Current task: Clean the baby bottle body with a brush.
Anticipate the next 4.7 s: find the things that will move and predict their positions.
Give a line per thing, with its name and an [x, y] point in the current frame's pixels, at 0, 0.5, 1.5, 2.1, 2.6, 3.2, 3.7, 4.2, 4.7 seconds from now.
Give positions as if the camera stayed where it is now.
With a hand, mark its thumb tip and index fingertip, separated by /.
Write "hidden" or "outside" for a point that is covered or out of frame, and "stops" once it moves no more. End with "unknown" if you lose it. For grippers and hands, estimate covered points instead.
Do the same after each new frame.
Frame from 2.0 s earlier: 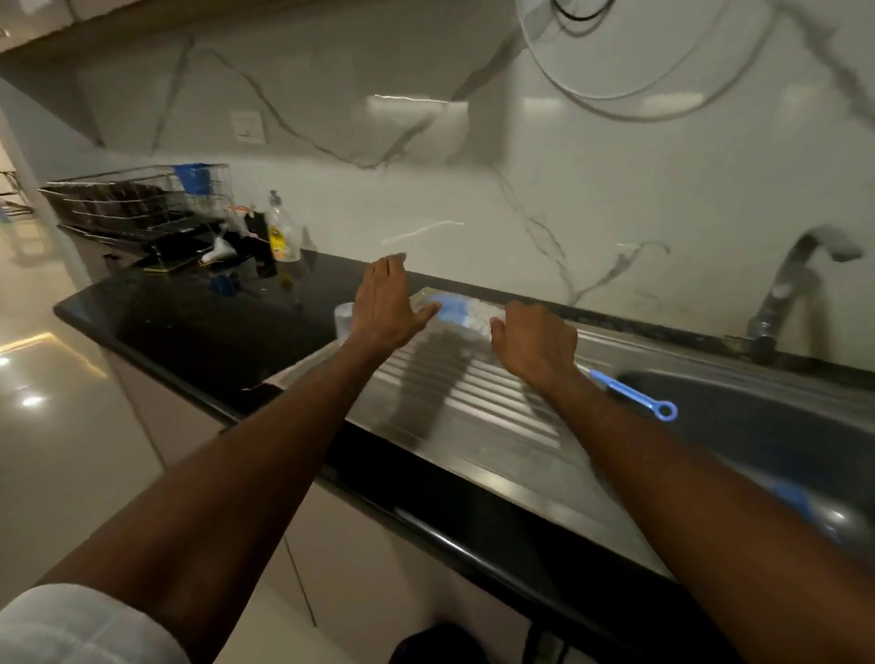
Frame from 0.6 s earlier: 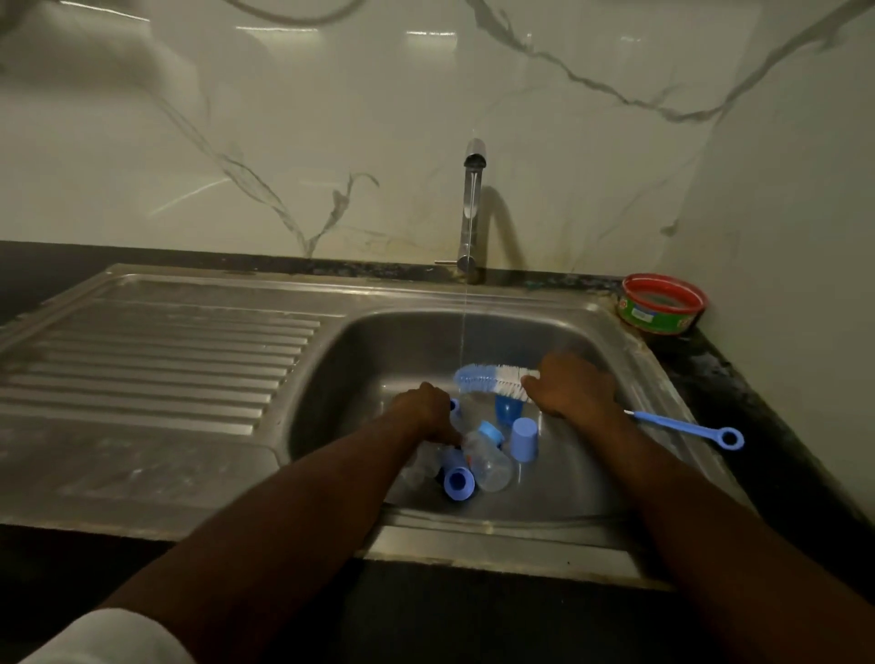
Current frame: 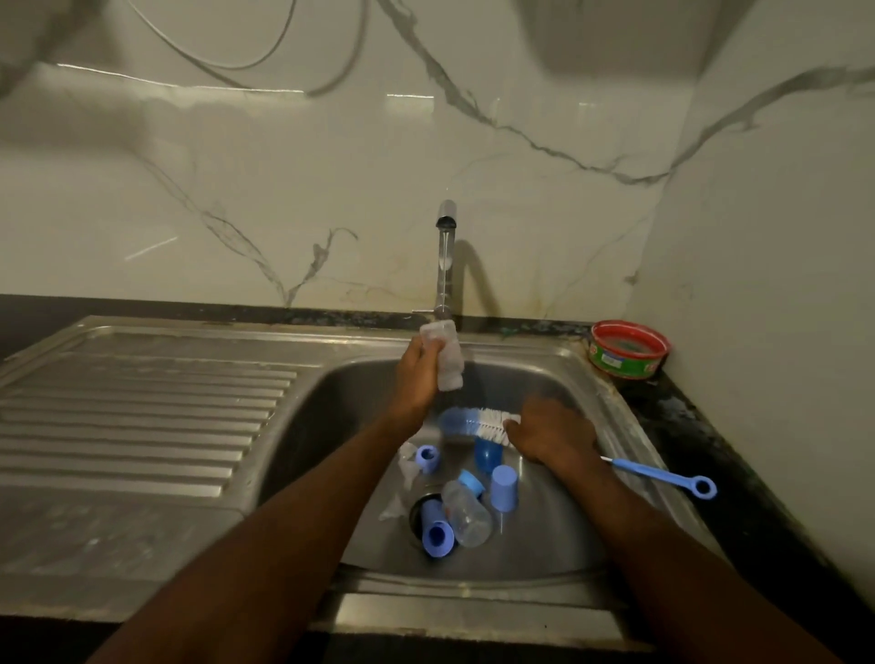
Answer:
blue and white bottle brush: [499, 426] [495, 430] [510, 358] [488, 355] [488, 356] [485, 350] stops
clear baby bottle body: [443, 355] [451, 339] [413, 366] [438, 361] [431, 367] [459, 374] stops
left hand: [438, 338]/[440, 339] [469, 347]/[448, 319] [433, 359]/[416, 358] [450, 376]/[429, 355] [445, 367]/[427, 360] [474, 380]/[459, 360] [474, 376]/[461, 357] [475, 375]/[457, 370] [471, 379]/[461, 363]
right hand: [510, 416]/[526, 415] [502, 419]/[520, 420] [526, 362]/[539, 361] [502, 360]/[508, 347] [500, 358]/[510, 349] stops

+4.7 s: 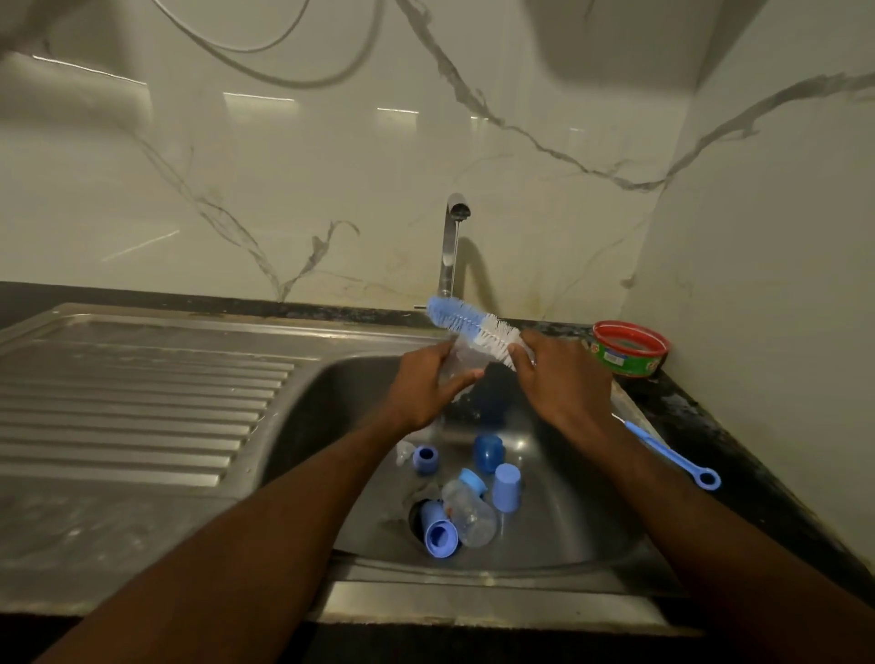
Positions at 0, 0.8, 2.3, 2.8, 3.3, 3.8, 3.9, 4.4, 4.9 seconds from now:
blue and white bottle brush: [500, 340] [508, 353] [512, 354] [506, 348] [504, 352] [512, 340] [507, 343] [498, 339] [503, 328]
clear baby bottle body: [463, 366] [439, 362] [453, 355] [455, 358] [458, 365] [465, 357] [441, 353] [465, 359] [456, 343]
left hand: [480, 370]/[468, 355] [452, 363]/[434, 364] [466, 363]/[447, 363] [471, 367]/[455, 354] [471, 374]/[454, 355] [473, 357]/[461, 357] [452, 348]/[444, 351] [459, 371]/[470, 342] [454, 344]/[459, 348]
right hand: [513, 343]/[520, 337] [524, 355]/[529, 352] [526, 355]/[527, 351] [518, 351]/[521, 346] [517, 355]/[519, 350] [523, 343]/[531, 338] [519, 348]/[526, 344] [515, 346]/[518, 342] [517, 334]/[520, 335]

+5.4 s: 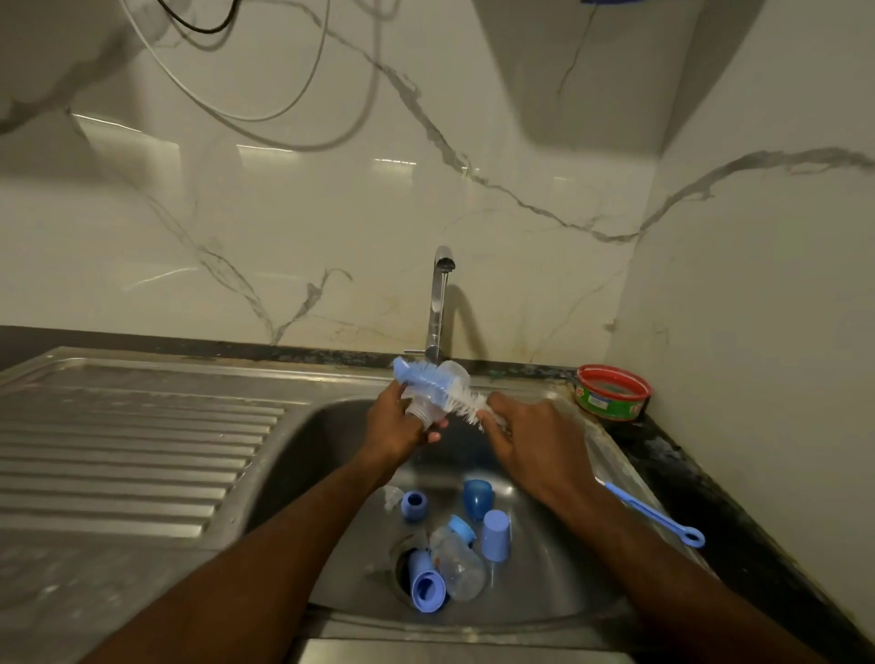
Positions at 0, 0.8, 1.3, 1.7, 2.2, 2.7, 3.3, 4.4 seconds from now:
blue and white bottle brush: [470, 403] [471, 407] [465, 407] [463, 405] [491, 387] [466, 408] [477, 392] [460, 413]
right hand: [484, 410]/[486, 406] [484, 412]/[486, 407] [481, 412]/[484, 402] [480, 408]/[484, 402] [503, 392]/[508, 386] [482, 412]/[485, 403] [491, 398]/[499, 388] [475, 420]/[478, 408]

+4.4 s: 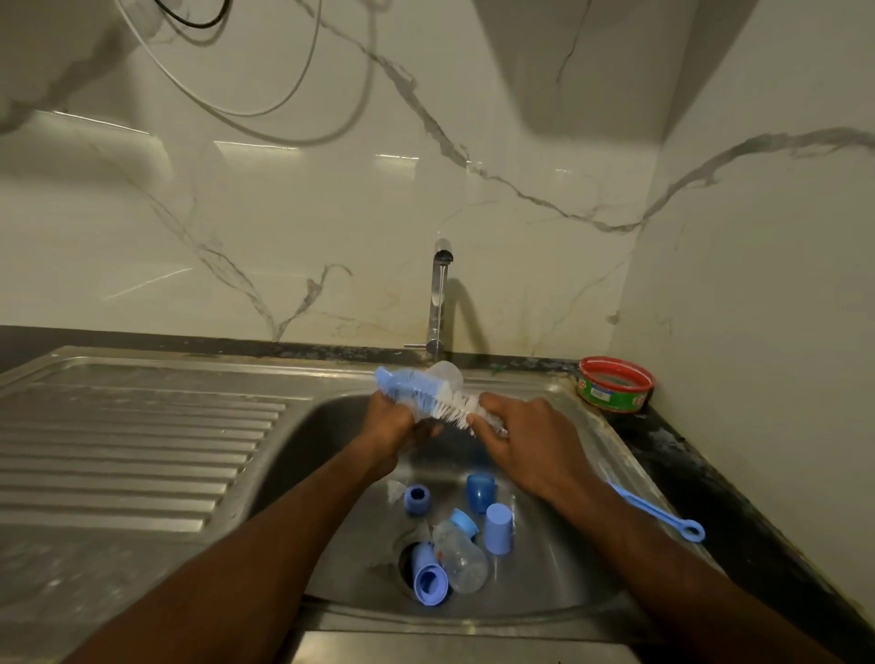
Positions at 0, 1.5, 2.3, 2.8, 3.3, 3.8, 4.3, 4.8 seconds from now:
blue and white bottle brush: [459, 407] [494, 386] [485, 389] [470, 402] [469, 400] [471, 397] [481, 389] [492, 388]
left hand: [431, 401]/[425, 388] [450, 400]/[457, 402] [440, 408]/[430, 380] [433, 395]/[426, 377] [437, 397]/[436, 386] [415, 394]/[411, 383] [434, 398]/[427, 378] [440, 399]/[434, 386]
right hand: [475, 413]/[479, 401] [507, 392]/[513, 385] [494, 396]/[502, 388] [482, 407]/[488, 398] [481, 405]/[489, 396] [482, 401]/[491, 392] [491, 395]/[501, 389] [501, 395]/[512, 387]

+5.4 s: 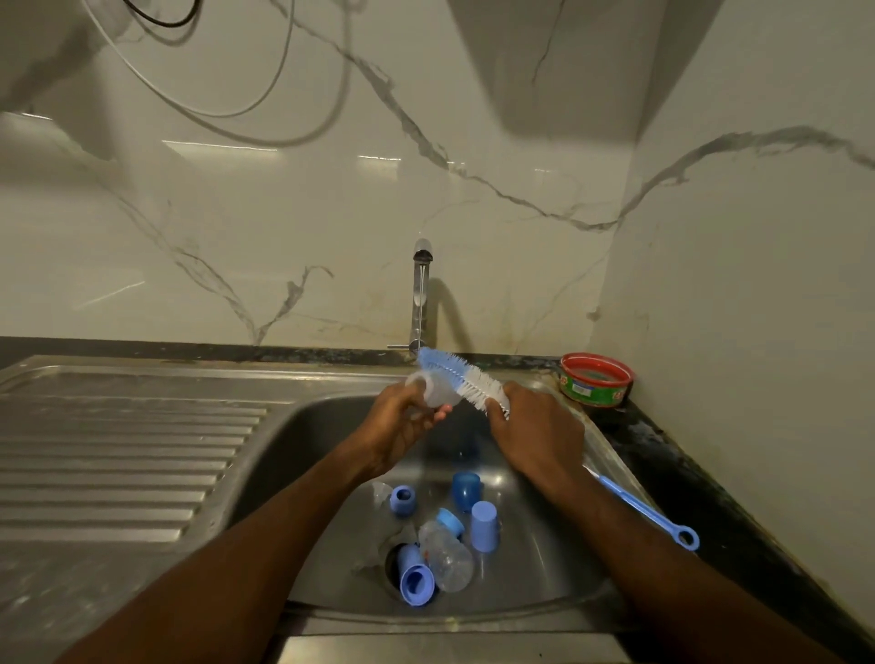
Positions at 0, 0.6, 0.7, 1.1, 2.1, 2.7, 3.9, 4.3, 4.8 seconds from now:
blue and white bottle brush: [483, 389] [507, 384] [508, 383] [502, 381] [456, 383] [463, 379] [464, 385] [460, 390] [451, 393]
clear baby bottle body: [436, 389] [418, 431] [418, 441] [420, 440] [453, 412] [441, 402] [406, 397] [397, 399] [402, 404]
left hand: [430, 396]/[437, 379] [430, 417]/[405, 429] [435, 433]/[400, 426] [420, 450]/[402, 412] [461, 420]/[465, 397] [453, 411]/[447, 395] [422, 397]/[407, 389] [415, 415]/[381, 379] [423, 419]/[397, 397]
right hand: [490, 396]/[502, 383] [515, 389]/[527, 382] [516, 391]/[527, 383] [513, 386]/[525, 380] [467, 394]/[473, 386] [476, 387]/[481, 385] [481, 392]/[486, 394] [474, 395]/[479, 396] [470, 403]/[474, 398]

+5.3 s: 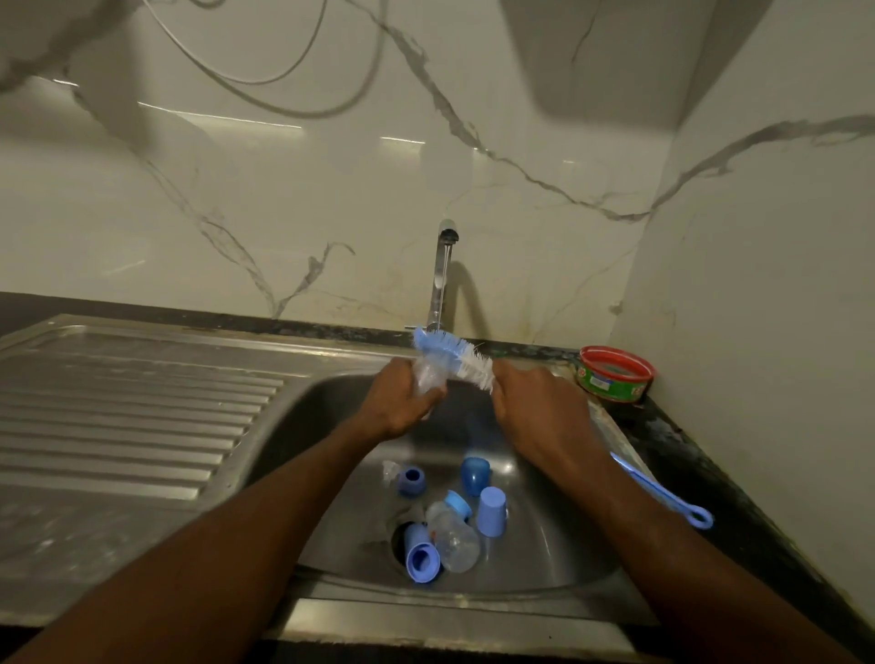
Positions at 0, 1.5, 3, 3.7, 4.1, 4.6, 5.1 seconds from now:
blue and white bottle brush: [477, 368] [471, 365] [499, 370] [482, 373] [465, 370] [475, 369] [487, 351]
clear baby bottle body: [431, 378] [438, 381] [462, 397] [451, 398] [453, 405] [450, 392] [430, 382]
left hand: [440, 389]/[424, 371] [453, 398]/[429, 355] [474, 408]/[474, 368] [464, 422]/[468, 388] [463, 437]/[471, 399] [465, 417]/[466, 392] [458, 379]/[443, 357]
right hand: [493, 380]/[495, 373] [492, 379]/[489, 366] [518, 364]/[521, 383] [495, 376]/[508, 391] [480, 373]/[491, 399] [492, 367]/[502, 406] [502, 358]/[514, 350]

